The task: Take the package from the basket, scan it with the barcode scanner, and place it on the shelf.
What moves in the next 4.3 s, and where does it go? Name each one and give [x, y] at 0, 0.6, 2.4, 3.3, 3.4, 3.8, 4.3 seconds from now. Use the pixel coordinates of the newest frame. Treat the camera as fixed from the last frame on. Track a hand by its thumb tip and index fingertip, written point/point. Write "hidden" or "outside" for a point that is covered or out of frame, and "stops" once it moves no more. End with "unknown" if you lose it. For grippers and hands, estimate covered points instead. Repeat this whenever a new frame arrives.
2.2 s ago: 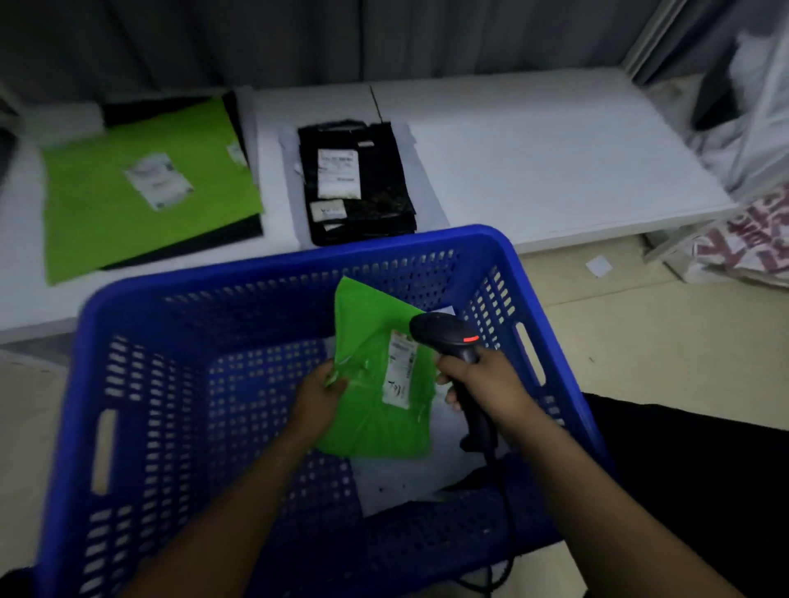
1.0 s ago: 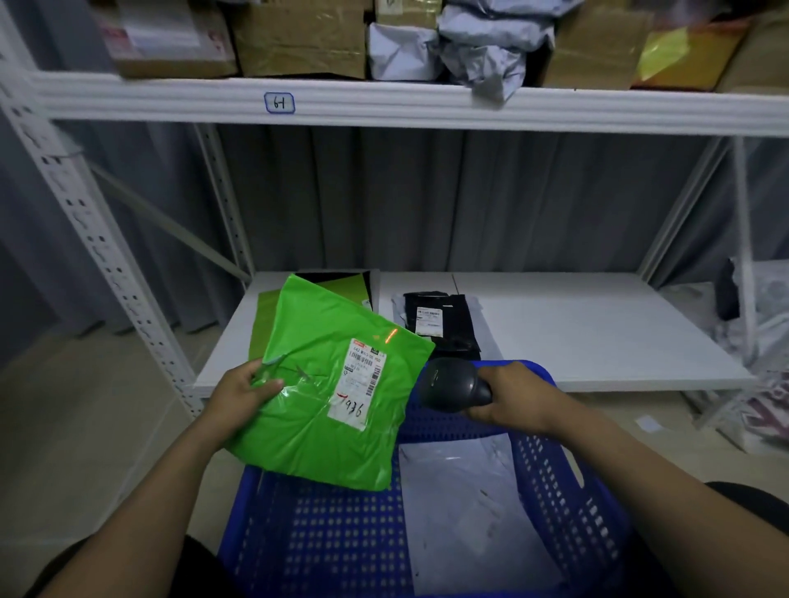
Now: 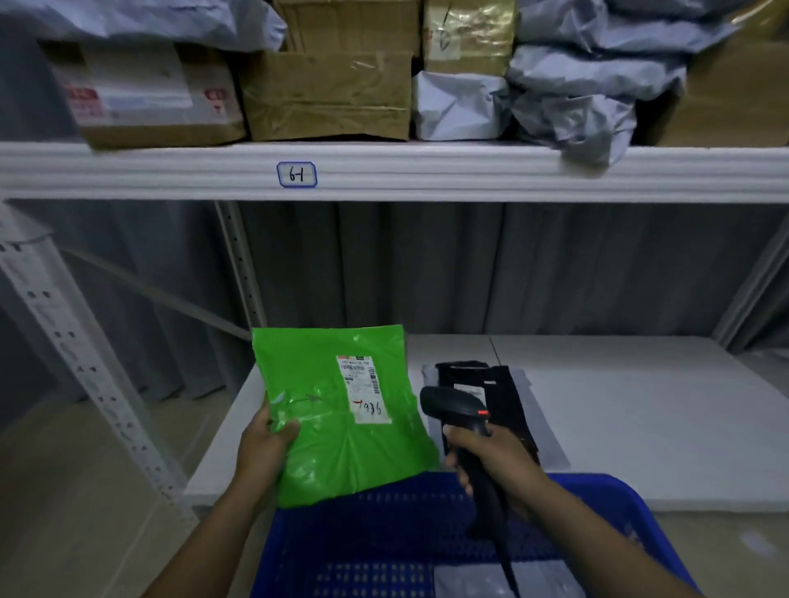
bright green mailer bag: [341, 411] [352, 394] [398, 413] stops
white mailer bag: [505, 582] [505, 582] outside outside outside [368, 574] [336, 535]
black barcode scanner: [465, 425] [440, 405] outside outside outside outside outside
left hand: [295, 424]/[290, 398] [324, 415]/[308, 383] outside outside outside [355, 536]/[361, 513] [348, 471]/[350, 443]
right hand: [444, 434]/[448, 449] [422, 409]/[428, 421] outside outside outside outside outside

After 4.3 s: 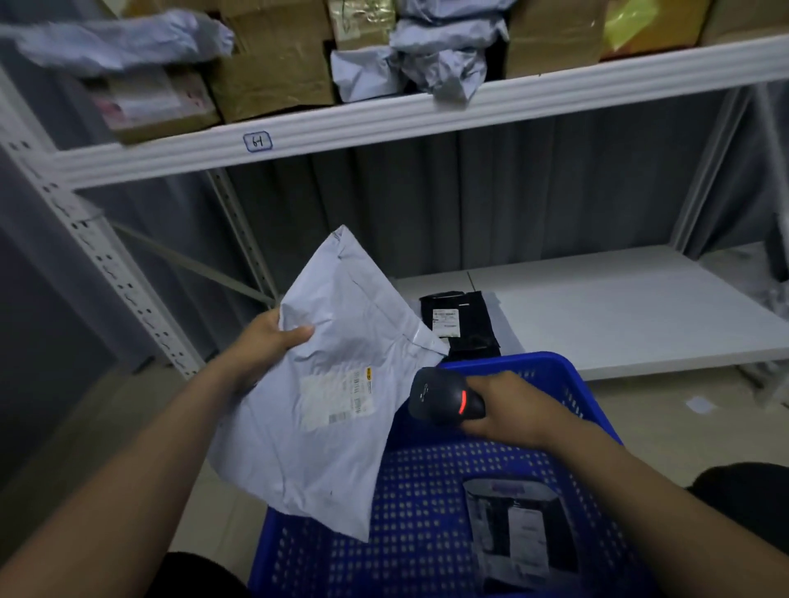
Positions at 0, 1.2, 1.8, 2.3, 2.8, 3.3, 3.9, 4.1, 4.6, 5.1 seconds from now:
white mailer bag: [327, 388] [321, 371] [349, 326] [373, 317] [350, 335] [338, 334] stops
black and gray taped package: [523, 536] [523, 536] [523, 536] [523, 536] [523, 536] [523, 536] [526, 543] [529, 558] [494, 460] [454, 426]
black barcode scanner: [446, 398] [427, 332] [402, 301] [414, 319] [408, 324] [470, 353] [563, 456] [562, 456] [559, 426] [541, 392]
left hand: [318, 328]/[318, 313] [287, 325]/[285, 316] [310, 301]/[291, 298] [354, 353]/[360, 335] [356, 351]/[344, 341] [384, 364]/[380, 350] [495, 501]/[482, 473] [482, 502]/[474, 473] [470, 442]/[461, 426] [418, 375]/[421, 348]
right hand: [459, 422]/[466, 410] [416, 348]/[424, 350] [392, 308]/[395, 315] [404, 326]/[408, 333] [399, 331]/[403, 337] [457, 359]/[462, 368] [547, 458]/[550, 468] [547, 459]/[551, 466] [541, 421]/[536, 430] [523, 399]/[517, 408]

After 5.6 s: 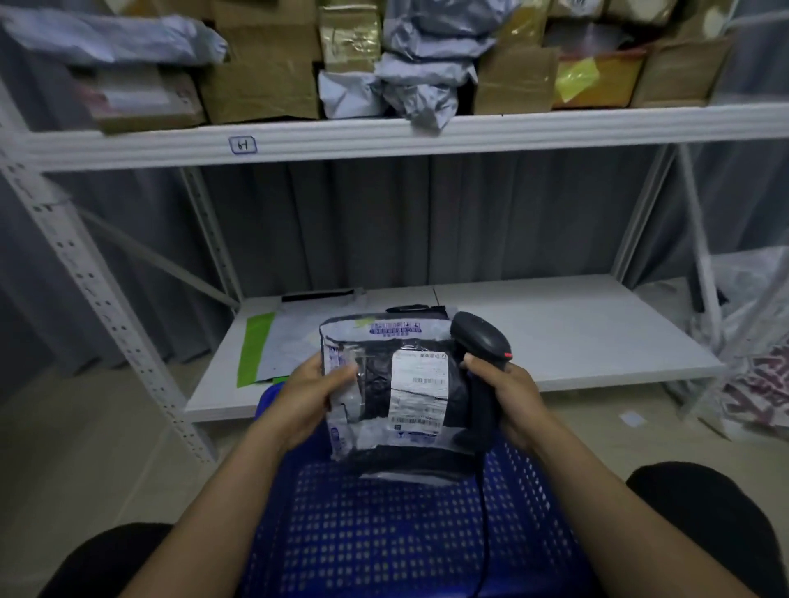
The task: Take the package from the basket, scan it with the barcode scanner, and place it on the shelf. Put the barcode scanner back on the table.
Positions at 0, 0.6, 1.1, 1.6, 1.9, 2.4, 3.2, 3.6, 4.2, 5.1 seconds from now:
black and gray taped package: [397, 395] [336, 344] [300, 330] [309, 340] [366, 361] [428, 313] [418, 323] [413, 322] [413, 322] hidden
black barcode scanner: [483, 358] [474, 346] [441, 357] [449, 349] [492, 334] [505, 321] [482, 350] [444, 345] [31, 354] outside
left hand: [357, 368]/[357, 357] [310, 342]/[305, 324] [270, 328]/[262, 312] [280, 334]/[271, 316] [344, 347]/[330, 319] [404, 305]/[392, 291] [425, 351]/[417, 332] [386, 379]/[377, 356] outside outside
right hand: [462, 359]/[459, 361] [451, 351]/[454, 354] [424, 365]/[432, 378] [432, 357]/[439, 372] [476, 338]/[478, 350] [494, 324]/[496, 334] [471, 353]/[474, 361] [428, 349]/[434, 358] [15, 388]/[33, 391] outside

